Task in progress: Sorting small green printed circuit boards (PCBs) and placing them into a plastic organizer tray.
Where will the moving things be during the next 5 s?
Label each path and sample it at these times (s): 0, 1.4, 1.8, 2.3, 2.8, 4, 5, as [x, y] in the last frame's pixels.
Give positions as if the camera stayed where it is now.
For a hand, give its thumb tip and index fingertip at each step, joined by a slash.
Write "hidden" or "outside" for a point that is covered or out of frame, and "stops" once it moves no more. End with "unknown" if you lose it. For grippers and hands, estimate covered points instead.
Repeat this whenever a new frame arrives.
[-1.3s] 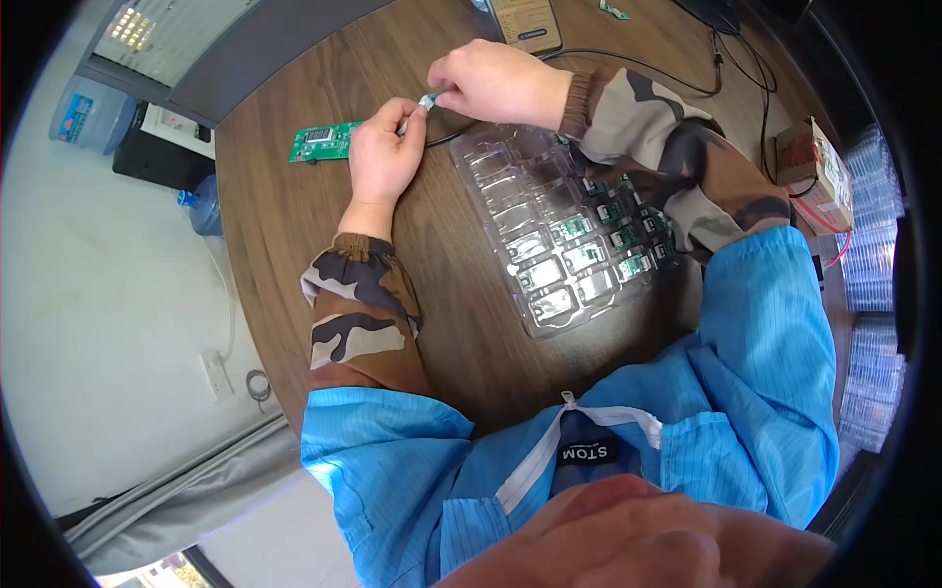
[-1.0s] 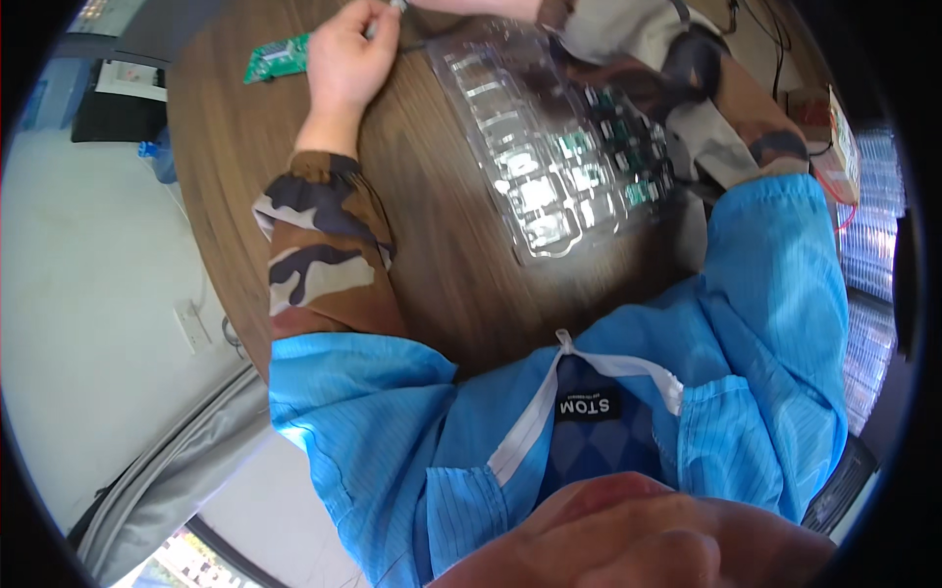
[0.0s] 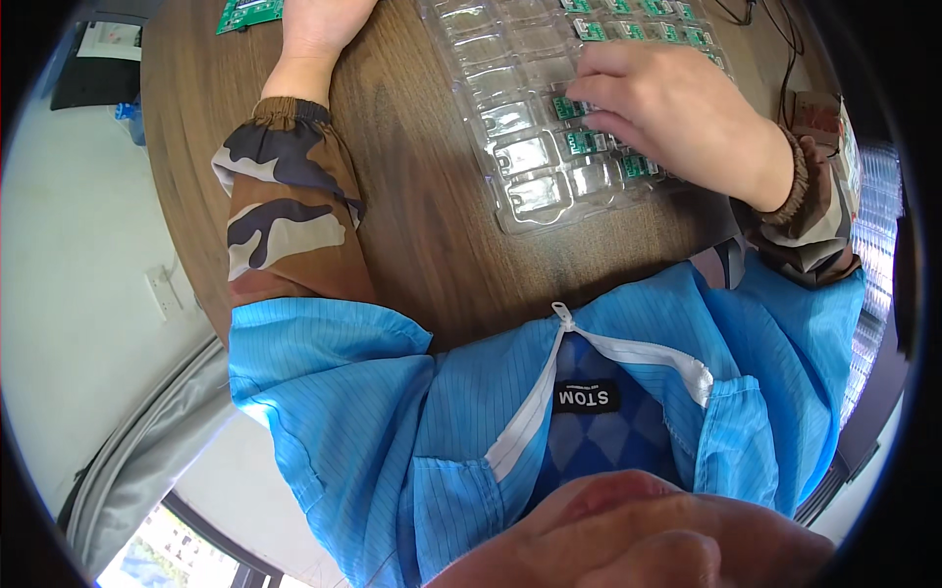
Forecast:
small green circuit board: [570, 107] [577, 123] [582, 111] [537, 10] outside outside outside
clear plastic organizer tray: [583, 85] [590, 104] [600, 114] stops
right hand: [613, 106]/[592, 89] [628, 147]/[605, 118] [610, 128]/[599, 113] [547, 23]/[537, 16] outside outside [764, 156]/[764, 139]

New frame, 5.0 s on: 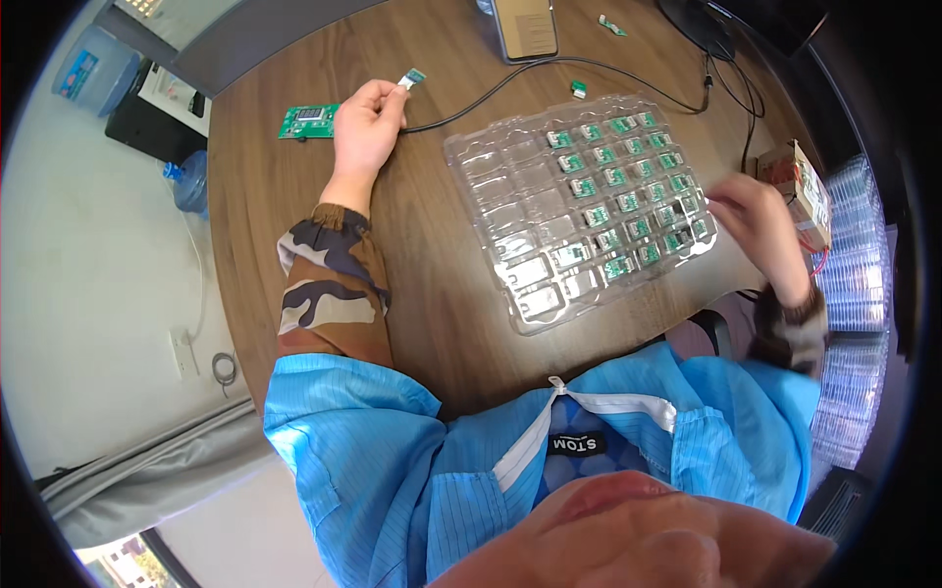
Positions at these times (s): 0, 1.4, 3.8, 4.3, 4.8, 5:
small green circuit board: [578, 90] [578, 90] [578, 90] [578, 105] [640, 114] [743, 140]
small green circuit board: [414, 76] [398, 100] hidden [402, 107] [377, 111] [372, 108]
black cable with white connector: [405, 84] [390, 108] hidden [392, 113] [369, 117] [366, 113]
left hand: [400, 94]/[404, 99] [384, 116]/[390, 122] unknown
right hand: [717, 215]/[714, 201] [775, 302]/[775, 291] [551, 15]/outside [580, 109]/[572, 104] [596, 124]/[589, 118] [695, 218]/[698, 211]

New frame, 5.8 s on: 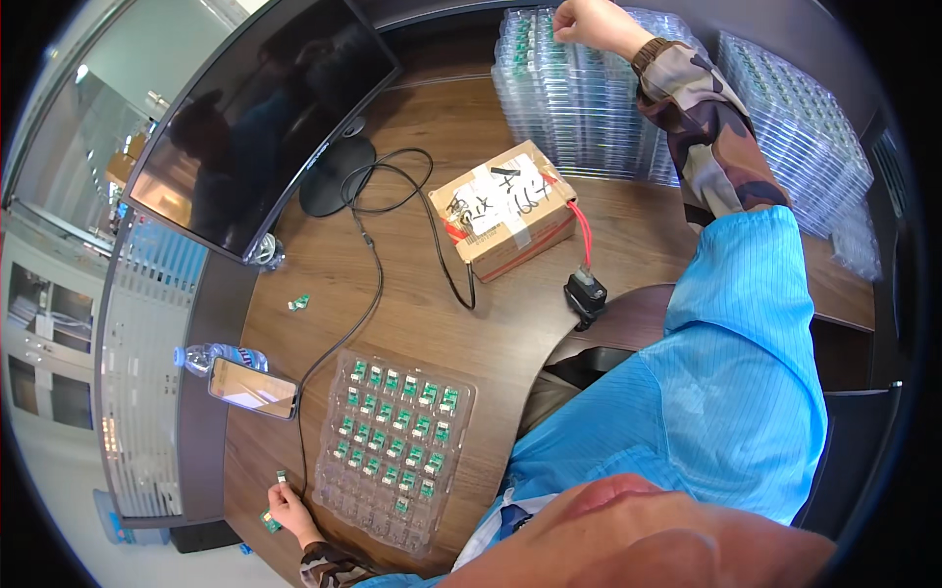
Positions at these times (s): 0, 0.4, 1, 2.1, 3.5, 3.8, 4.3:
small green circuit board: [281, 475] [280, 478] [284, 460] hidden [275, 439] stops
small green circuit board: [402, 506] [402, 506] [402, 506] [399, 488] [309, 441] [312, 434] [305, 461]
black cable with white connector: [281, 481] [281, 483] [284, 466] hidden [275, 445] stops
left hand: [280, 486]/[287, 489] [281, 489]/[287, 493] [287, 472]/[288, 473] [277, 458]/[283, 461] stops
right hand: [557, 37]/[558, 31] [552, 37]/[550, 33] [449, 187]/[408, 166] [421, 465]/[409, 466] [313, 420]/[313, 422] [316, 414]/[314, 415] [359, 406]/[343, 400]

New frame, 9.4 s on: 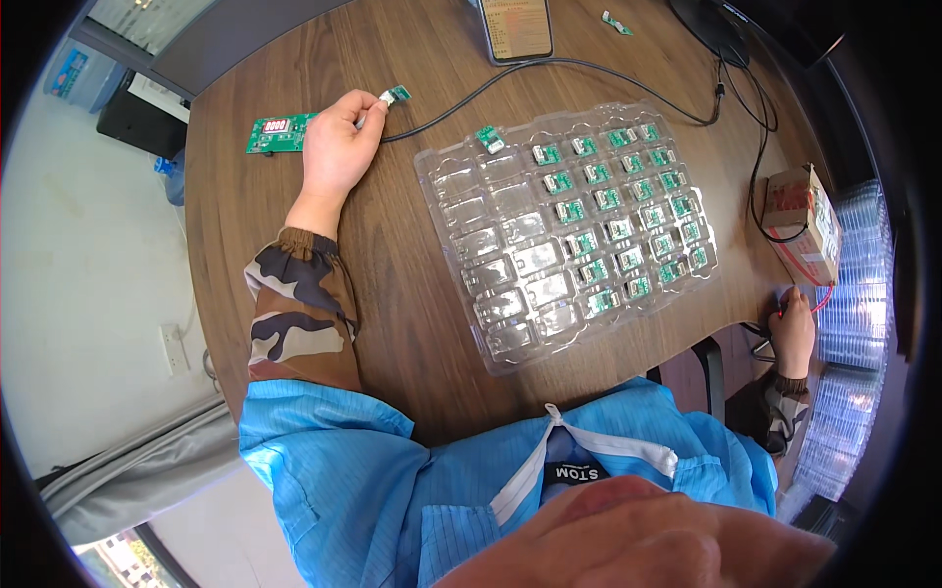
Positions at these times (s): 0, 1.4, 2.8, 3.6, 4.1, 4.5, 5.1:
small green circuit board: [490, 140] [490, 140] [490, 140] [511, 154] [417, 80] [409, 78] [393, 87]
black cable with white connector: [387, 98] [396, 90] [415, 96] [413, 92] [412, 89] [412, 83] [398, 90]
left hand: [378, 108]/[376, 117] [387, 100]/[383, 109] [409, 103]/[405, 116] unknown
right hand: [783, 319]/[787, 304] [786, 310]/[789, 299] [526, 102]/[527, 100] [535, 142]/[535, 132] [436, 75]/[433, 80] [432, 76]/[434, 80] [421, 93]/[424, 74]

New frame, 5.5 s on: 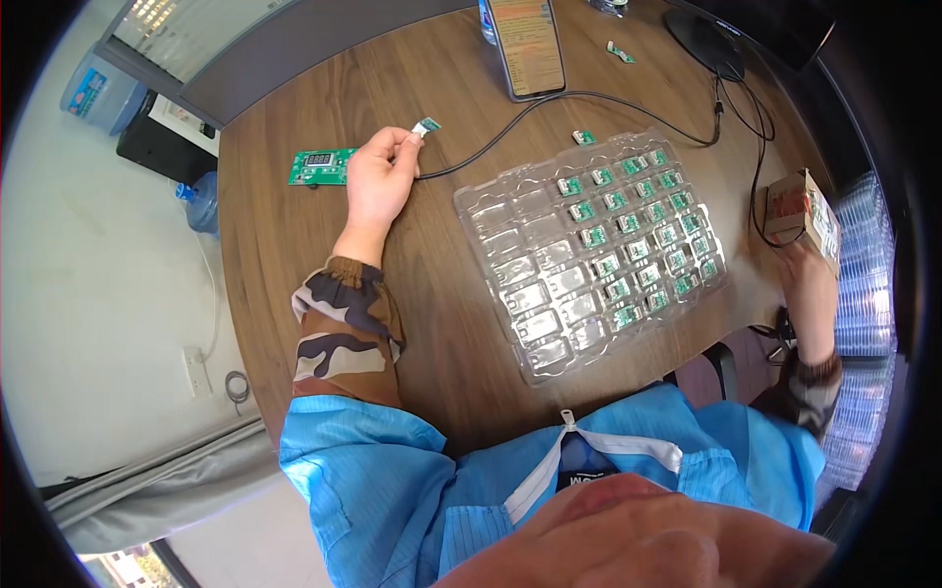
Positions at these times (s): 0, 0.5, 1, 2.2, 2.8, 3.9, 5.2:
small green circuit board: [583, 138] [583, 138] [583, 138] [583, 138] [583, 138] [583, 138] [600, 111]
small green circuit board: [427, 126] [422, 130] [420, 124] [428, 131] [424, 125] [432, 145] [402, 137]
black cable with white connector: [418, 132] [415, 135] [413, 129] [420, 137] [417, 130] [424, 148] [400, 141]
left hand: [416, 141]/[419, 147] [409, 145]/[413, 150] [407, 140]/[412, 146] [415, 147]/[416, 154] [412, 139]/[416, 145] [418, 157]/[419, 163] [398, 145]/[400, 153]
right hand: [779, 268]/[783, 255] [794, 328]/[804, 302] [793, 318]/[796, 308] stops

